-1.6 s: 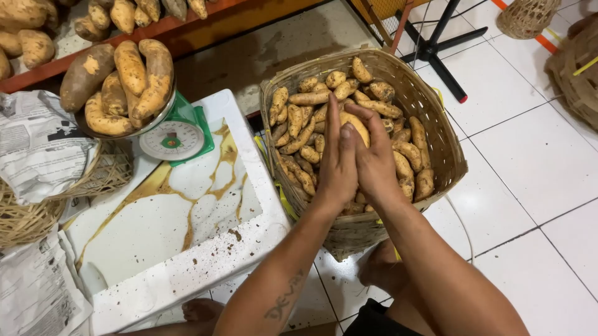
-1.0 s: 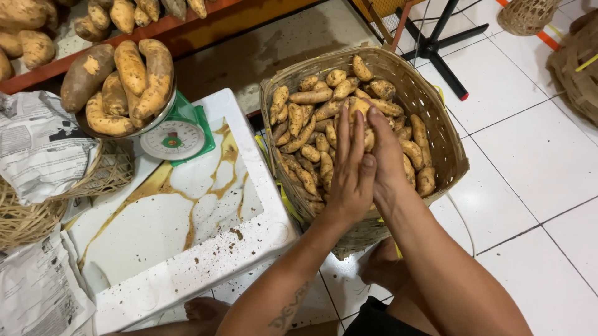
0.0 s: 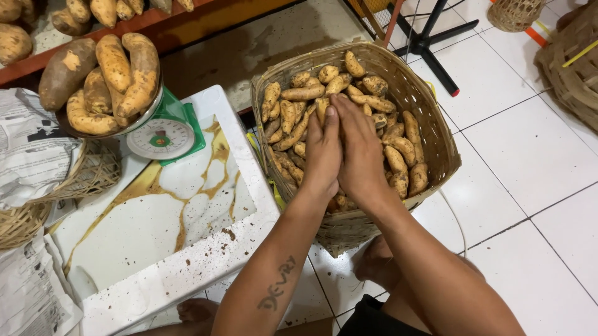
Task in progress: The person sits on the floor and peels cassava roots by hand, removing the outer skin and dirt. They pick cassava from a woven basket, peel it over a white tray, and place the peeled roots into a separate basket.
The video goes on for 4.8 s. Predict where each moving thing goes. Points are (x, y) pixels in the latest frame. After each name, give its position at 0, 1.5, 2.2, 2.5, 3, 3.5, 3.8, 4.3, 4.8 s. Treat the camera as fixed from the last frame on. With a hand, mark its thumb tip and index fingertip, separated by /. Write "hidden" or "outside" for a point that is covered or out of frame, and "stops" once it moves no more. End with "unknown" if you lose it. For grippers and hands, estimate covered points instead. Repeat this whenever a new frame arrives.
yellow-brown tuber: (330, 119) (338, 130) (339, 128) (329, 133) (345, 130) (339, 137) (339, 133) (342, 137) (345, 137)
left hand: (339, 105)/(332, 100) (352, 114)/(340, 118) (339, 111)/(341, 110) (309, 115)/(330, 114) (324, 133)/(332, 127) (339, 140)/(337, 125) (336, 136)/(330, 113) (346, 143)/(338, 116) (349, 144)/(343, 117)
right hand: (335, 128)/(336, 94) (355, 114)/(338, 102) (356, 123)/(323, 124) (346, 130)/(332, 129) (345, 130)/(353, 93) (348, 121)/(340, 99) (354, 123)/(329, 105) (350, 129)/(329, 120) (361, 129)/(348, 124)

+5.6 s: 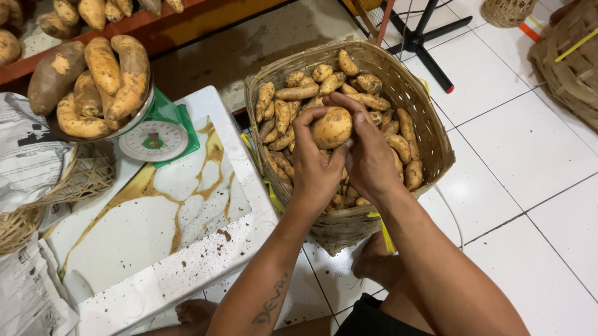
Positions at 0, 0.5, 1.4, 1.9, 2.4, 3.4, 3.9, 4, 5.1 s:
yellow-brown tuber: (332, 128) (341, 126) (347, 136) (317, 119) (338, 129) (332, 145) (326, 111) (319, 113) (347, 138)
left hand: (351, 138)/(323, 111) (355, 133)/(345, 87) (343, 122)/(354, 122) (329, 104)/(332, 109) (328, 100)/(326, 81) (331, 95)/(347, 94) (319, 95)/(315, 95) (306, 91)/(306, 96) (358, 132)/(349, 123)
right hand: (357, 117)/(331, 94) (354, 119)/(345, 113) (346, 120)/(336, 107) (331, 128)/(325, 100) (327, 131)/(330, 104) (330, 118)/(323, 144) (334, 121)/(333, 94) (326, 128)/(328, 98) (374, 102)/(345, 84)

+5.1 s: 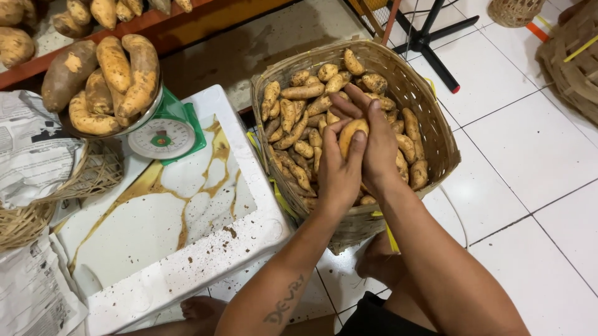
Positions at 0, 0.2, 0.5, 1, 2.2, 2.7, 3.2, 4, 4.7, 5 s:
yellow-brown tuber: (351, 137) (340, 117) (353, 122) (340, 118) (339, 129) (318, 121) (346, 135) (332, 126) (343, 143) (337, 118)
left hand: (363, 131)/(354, 123) (350, 128)/(345, 115) (354, 131)/(344, 100) (345, 108)/(332, 75) (331, 111)/(328, 113) (308, 100)/(305, 105) (354, 118)/(348, 120) (334, 107)/(332, 109) (334, 116)/(336, 119) (324, 100)/(326, 99)
right hand: (379, 101)/(350, 84) (344, 119)/(344, 89) (360, 114)/(353, 93) (357, 117)/(358, 115) (337, 132)/(334, 112) (325, 141)/(316, 110) (347, 102)/(335, 96) (332, 129)/(335, 88) (353, 115)/(338, 85) (338, 124)/(348, 95)

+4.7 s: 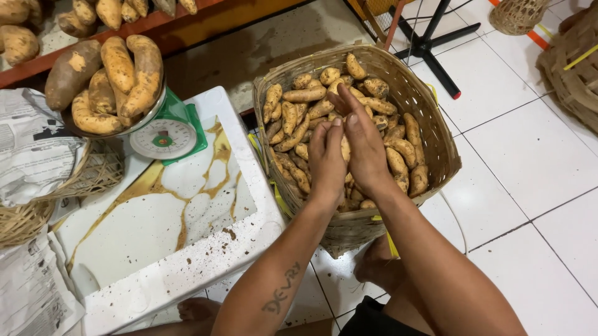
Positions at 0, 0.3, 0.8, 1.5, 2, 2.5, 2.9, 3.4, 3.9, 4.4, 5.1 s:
yellow-brown tuber: (343, 145) (337, 119) (325, 110) (338, 131) (330, 120) (346, 149) (344, 123) (358, 125) (359, 115) (360, 121) (353, 140)
left hand: (334, 117)/(336, 120) (323, 101)/(326, 100) (320, 102)/(320, 91) (315, 106)/(333, 110) (305, 91)/(311, 101) (334, 117)/(336, 122) (337, 110)/(336, 109) (333, 105)/(333, 95) (345, 128)/(342, 107) (322, 103)/(320, 79) (337, 106)/(328, 86)
right hand: (353, 117)/(338, 86) (338, 125)/(348, 96) (336, 134)/(330, 91) (343, 118)/(335, 100) (338, 135)/(338, 112) (351, 124)/(330, 102) (346, 130)/(339, 102) (355, 128)/(349, 109) (362, 115)/(361, 101) (358, 111)/(359, 101) (372, 118)/(350, 111)

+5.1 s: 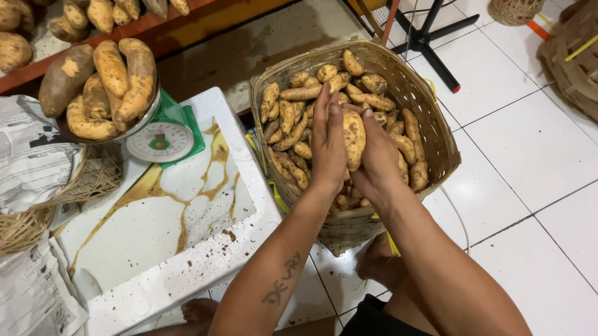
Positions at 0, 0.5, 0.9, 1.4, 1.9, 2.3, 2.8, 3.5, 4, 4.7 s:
yellow-brown tuber: (352, 139) (358, 128) (350, 129) (359, 134) (365, 130) (332, 123) (337, 126) (331, 129) (349, 124) (344, 140)
left hand: (335, 105)/(327, 84) (353, 124)/(343, 101) (339, 116)/(331, 94) (331, 99)/(324, 80) (342, 124)/(334, 101) (331, 103)/(325, 84) (327, 117)/(322, 97) (319, 118)/(314, 98) (334, 121)/(328, 101) (328, 108)/(315, 88)
right hand: (371, 117)/(349, 109) (379, 109)/(354, 102) (354, 114)/(349, 84) (359, 112)/(357, 89) (351, 125)/(348, 105) (344, 126)/(335, 98) (339, 130)/(345, 96) (329, 134)/(333, 102) (346, 119)/(339, 99) (359, 115)/(344, 111)

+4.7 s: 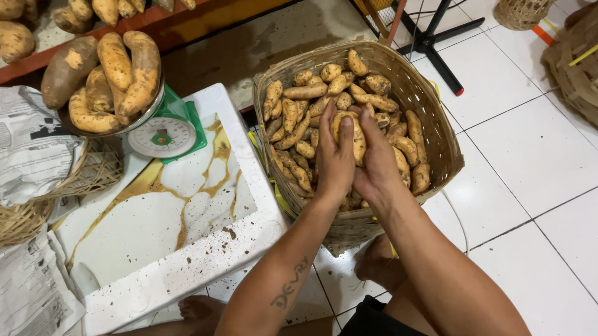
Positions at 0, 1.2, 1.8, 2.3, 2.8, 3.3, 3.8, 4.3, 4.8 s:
yellow-brown tuber: (349, 137) (352, 141) (326, 131) (340, 151) (334, 119) (362, 101) (311, 117) (197, 71) (120, 31)
left hand: (334, 104)/(320, 83) (338, 130)/(348, 120) (303, 106)/(325, 111) (316, 118)/(342, 123) (340, 108)/(337, 90) (372, 120)/(351, 101) (303, 105)/(303, 87) (196, 91)/(175, 57) (157, 87)/(132, 63)
right hand: (365, 112)/(349, 108) (360, 107)/(336, 96) (320, 141)/(318, 108) (350, 120)/(335, 96) (354, 129)/(335, 119) (352, 110)/(377, 83) (308, 142)/(311, 91) (203, 100)/(194, 35) (137, 52)/(112, 4)

